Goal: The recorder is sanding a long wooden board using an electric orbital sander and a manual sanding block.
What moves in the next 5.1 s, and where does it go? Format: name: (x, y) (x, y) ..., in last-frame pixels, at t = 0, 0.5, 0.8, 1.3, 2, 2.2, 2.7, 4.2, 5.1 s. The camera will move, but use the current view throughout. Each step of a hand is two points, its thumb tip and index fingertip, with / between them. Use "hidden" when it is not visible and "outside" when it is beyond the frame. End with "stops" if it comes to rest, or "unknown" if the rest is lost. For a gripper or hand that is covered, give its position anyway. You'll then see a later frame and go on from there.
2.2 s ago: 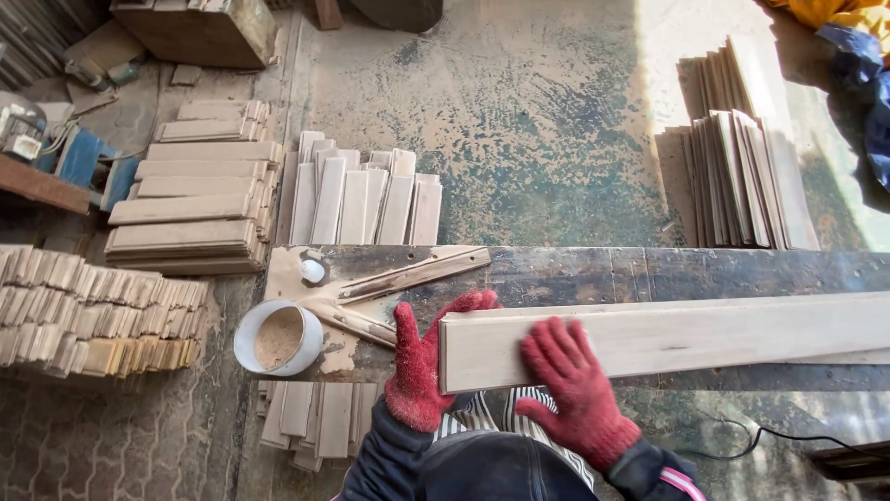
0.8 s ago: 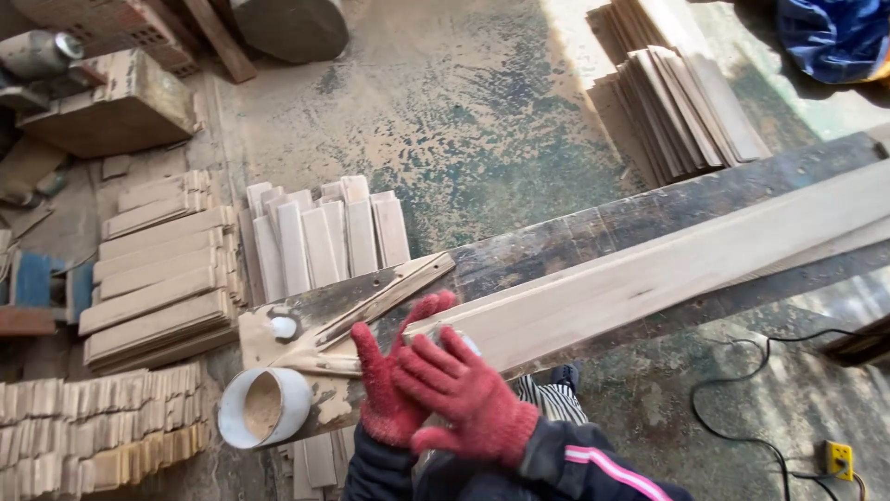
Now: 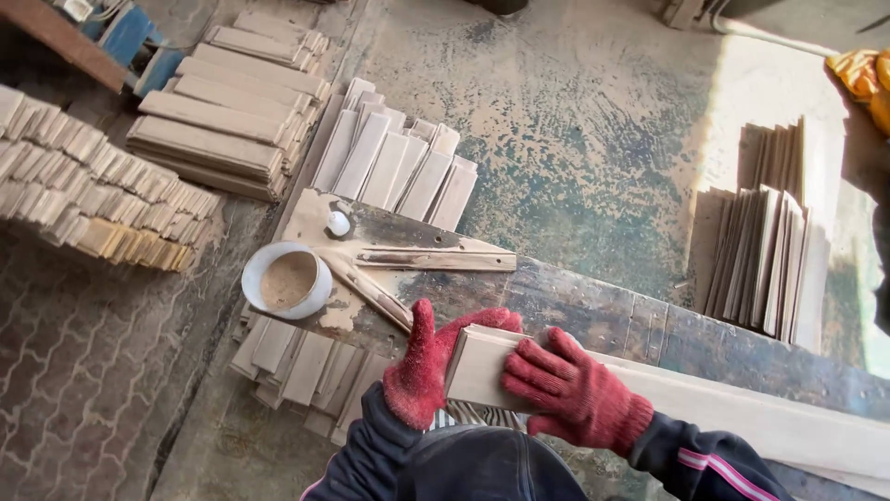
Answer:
long pale wooden board: (695, 411) (709, 399) (706, 398) (706, 404) (702, 397) (698, 418) (701, 418) (718, 386) (739, 391)
small grey-white sanding block: hidden hidden hidden hidden (502, 328) (523, 332) (579, 343) (568, 371) (668, 412)
left hand: (412, 303)/(504, 314) (423, 314)/(516, 318) (419, 323)/(515, 322) (424, 326)/(519, 329) (428, 323)/(513, 322) (415, 324)/(517, 327) (417, 316)/(513, 319) (398, 308)/(494, 307) (518, 337)/(515, 309)
right hand: (522, 425)/(502, 377) (531, 432)/(503, 373) (528, 433)/(499, 375) (536, 429)/(511, 374) (498, 435)/(467, 373) (534, 437)/(513, 381) (533, 435)/(528, 371) (526, 444)/(520, 396) (629, 421)/(653, 388)

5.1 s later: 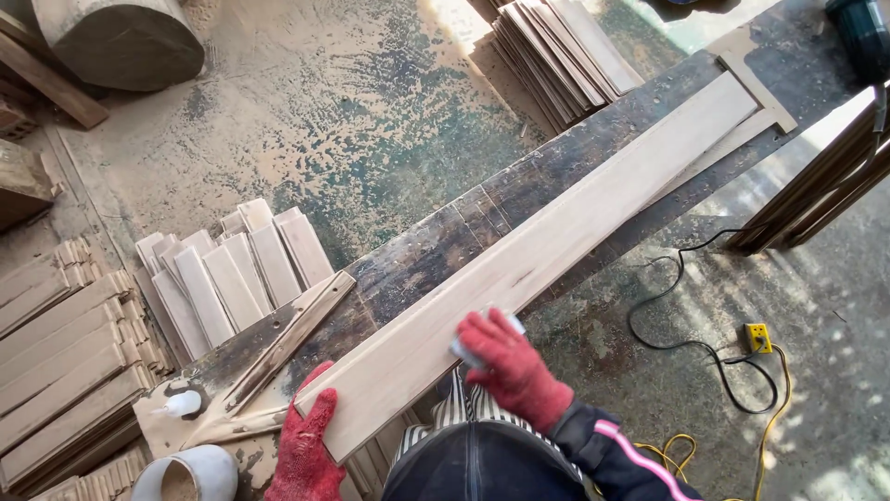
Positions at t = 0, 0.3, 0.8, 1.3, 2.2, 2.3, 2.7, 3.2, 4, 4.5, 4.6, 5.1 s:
long pale wooden board: (535, 260) (540, 257) (544, 255) (538, 259) (526, 257) (529, 262) (528, 254) (548, 235) (527, 269) (519, 274) stops
small grey-white sanding block: (485, 338) (527, 282) (481, 329) (458, 352) (569, 254) (521, 293) (590, 216) (505, 248) (423, 322) (386, 360) (405, 336) (390, 356)
left hand: (333, 393)/(326, 365) (333, 391)/(327, 365) (337, 387)/(334, 366) (337, 391)/(336, 370) (322, 393)/(323, 372) (325, 393)/(328, 373) (324, 407)/(326, 387) (324, 408)/(325, 389) (330, 407)/(329, 386) (325, 412)/(327, 388) stops
right hand: (466, 373)/(459, 332) (498, 302)/(501, 303) (442, 362)/(449, 361) (426, 383)/(434, 372) (539, 270)/(541, 276) (489, 308)/(495, 321) (574, 231)/(574, 238) (501, 282)/(495, 252) (420, 388)/(413, 333) (401, 422)/(387, 362) (418, 392)/(404, 342) (400, 416)/(390, 363)

